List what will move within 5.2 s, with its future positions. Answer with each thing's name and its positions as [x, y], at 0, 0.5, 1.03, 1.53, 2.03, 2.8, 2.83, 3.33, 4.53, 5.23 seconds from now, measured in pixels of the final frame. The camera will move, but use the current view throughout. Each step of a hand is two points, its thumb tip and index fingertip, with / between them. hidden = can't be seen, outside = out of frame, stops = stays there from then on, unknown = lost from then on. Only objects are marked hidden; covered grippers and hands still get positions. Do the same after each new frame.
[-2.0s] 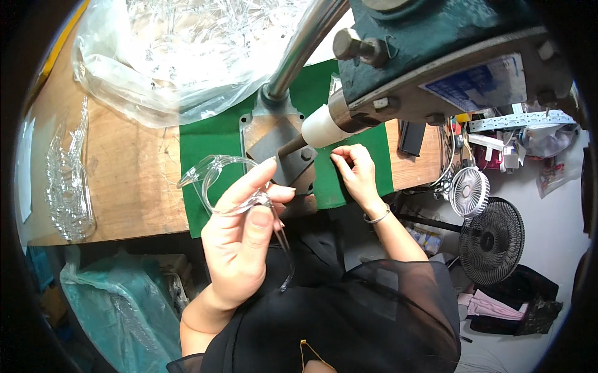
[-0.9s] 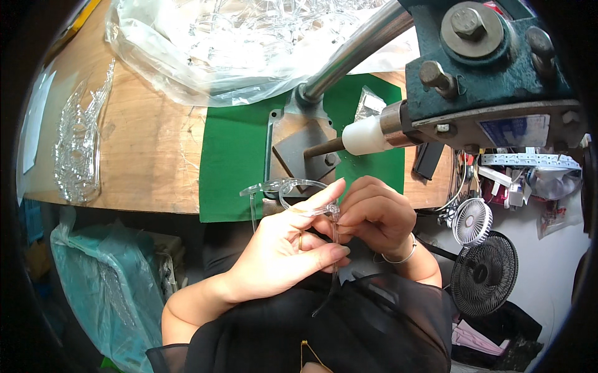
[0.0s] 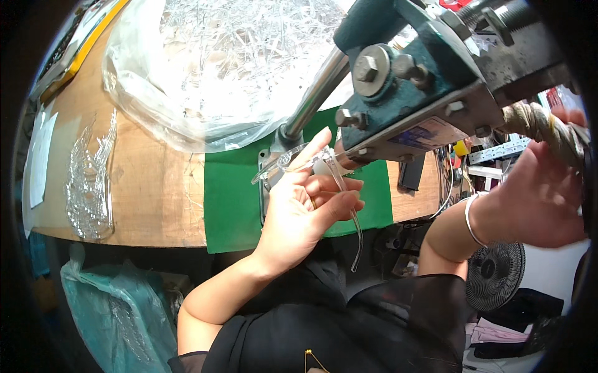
clear plastic eyeglass frame: [297, 163] [306, 157] [295, 162] [278, 177] [279, 208] [276, 188] [277, 177] [302, 157] [207, 209] [281, 242]
cloth-wrapped press lever: hidden [506, 220] [548, 124] [548, 124] [548, 124] [548, 124] [548, 124] [520, 213] [545, 121] hidden
left hand: [354, 201]/[322, 138] [355, 182]/[326, 137] [344, 186]/[314, 137] [321, 210]/[294, 153] [325, 260]/[310, 194] [333, 241]/[310, 170] [336, 228]/[307, 156] [356, 184]/[323, 135] [163, 182]/[194, 177] [320, 253]/[306, 202]

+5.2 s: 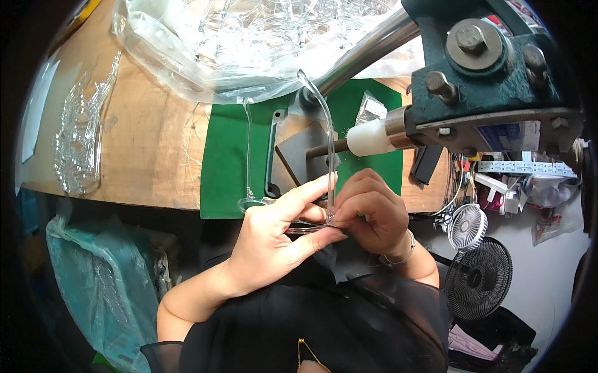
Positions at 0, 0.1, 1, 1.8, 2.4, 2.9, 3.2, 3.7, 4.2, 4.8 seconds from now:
clear plastic eyeglass frame: [294, 216] [293, 218] [293, 224] [358, 163] [216, 161] [157, 164] stops
clear plastic eyeglass frame: hidden hidden hidden hidden hidden hidden outside [248, 42] [276, 155] [294, 181]
cloth-wrapped press lever: hidden hidden hidden [545, 227] [580, 161] [580, 161] [580, 161] [580, 161] [580, 161] hidden
left hand: [335, 234]/[330, 173] [335, 235]/[331, 175] [340, 241]/[333, 174] [391, 164]/[378, 116] [240, 150]/[233, 127] [223, 31]/[223, 21] [216, 5]/[225, 4] [225, 2]/[247, 3] [305, 194]/[306, 151] [337, 230]/[323, 162]
right hand: [333, 219]/[340, 212] [334, 219]/[341, 212] [366, 211]/[378, 205] [508, 371]/[532, 320] [404, 169]/[421, 147] [384, 166]/[384, 157] [366, 175]/[365, 172] [347, 172]/[351, 154] [348, 162]/[350, 162] [361, 169]/[365, 169]

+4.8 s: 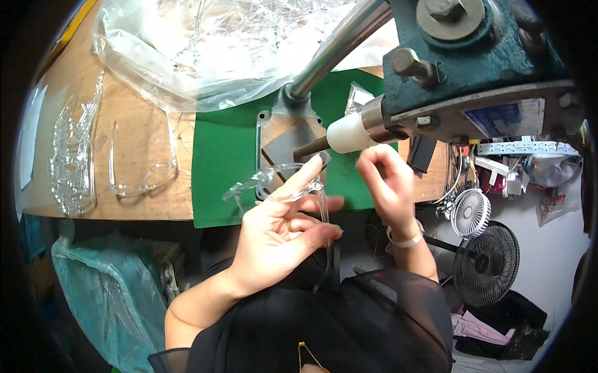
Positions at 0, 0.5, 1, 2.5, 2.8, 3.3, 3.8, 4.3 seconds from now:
clear plastic eyeglass frame: [280, 185] [281, 196] [290, 199] [267, 138] [225, 128] [244, 182] [284, 224] [292, 229]
left hand: [329, 233]/[310, 162] [332, 247]/[322, 177] [336, 251]/[326, 180] [341, 209]/[322, 123] [286, 192]/[272, 141] [219, 167]/[255, 161] [333, 240]/[321, 177] [335, 243]/[325, 180]
right hand: [354, 165]/[357, 165] [327, 216]/[334, 209] [330, 221]/[337, 210] unknown

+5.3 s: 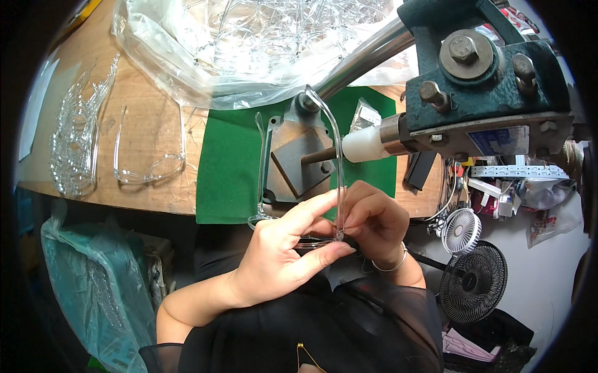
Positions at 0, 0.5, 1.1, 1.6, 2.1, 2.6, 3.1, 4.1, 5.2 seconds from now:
clear plastic eyeglass frame: [301, 233] [309, 218] [362, 166] [185, 198] [150, 180] [126, 165] [159, 169] stops
clear plastic eyeglass frame: hidden hidden hidden hidden hidden hidden hidden [260, 117] [287, 199]
cloth-wrapped press lever: [574, 160] [574, 160] [527, 248] [562, 155] stops
left hand: [340, 253]/[335, 190] [356, 229]/[350, 168] [379, 167]/[366, 121] [223, 194]/[204, 172] [207, 142]/[201, 141] [174, 150]/[159, 139] [204, 71]/[206, 64] [262, 180]/[269, 138] [337, 257]/[331, 189]
right hand: [338, 230]/[347, 221] [464, 213]/[460, 199] outside/[506, 327] [547, 259]/[565, 194] [470, 202]/[467, 176] [407, 173]/[406, 164] [377, 177]/[375, 174] [347, 171]/[350, 170] [332, 230]/[339, 221]

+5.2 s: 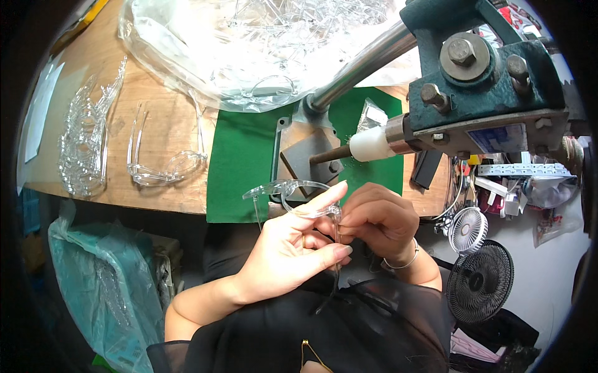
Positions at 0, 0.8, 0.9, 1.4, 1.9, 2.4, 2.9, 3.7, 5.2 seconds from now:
clear plastic eyeglass frame: [297, 197] [304, 202] [306, 203] [308, 201] [308, 201] [314, 206] [337, 133] [333, 134] [296, 223]
left hand: [345, 253]/[340, 187] [349, 254]/[345, 191] [349, 255]/[345, 192] [352, 255]/[347, 187] [354, 261]/[347, 190] [358, 265]/[350, 192] [394, 178]/[358, 112] [380, 196]/[365, 126] [342, 241]/[340, 182]

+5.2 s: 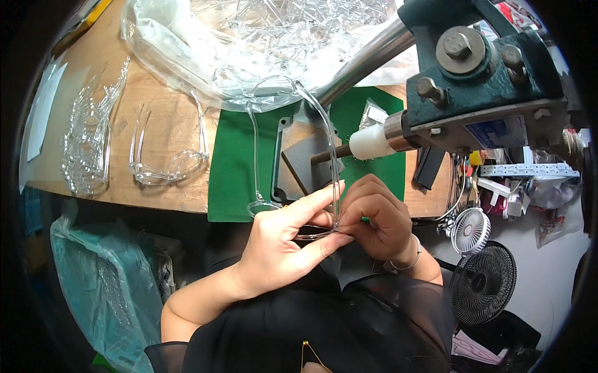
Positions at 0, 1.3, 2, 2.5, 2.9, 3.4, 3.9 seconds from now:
clear plastic eyeglass frame: [294, 222] [349, 182] [360, 166] [203, 206] [163, 172] stops
cloth-wrapped press lever: [574, 147] [574, 147] [541, 224] [579, 153] stops
left hand: [341, 240]/[338, 181] [384, 194]/[367, 136] [396, 166]/[377, 118] [247, 197]/[221, 161] [205, 152]/[194, 151] [229, 83]/[230, 77] [214, 152]/[257, 143]
right hand: [337, 227]/[346, 218] [563, 216]/[560, 189] [524, 354]/[536, 315] [505, 199]/[512, 154] [463, 167]/[464, 153] [419, 177]/[418, 174] [354, 181]/[361, 163]

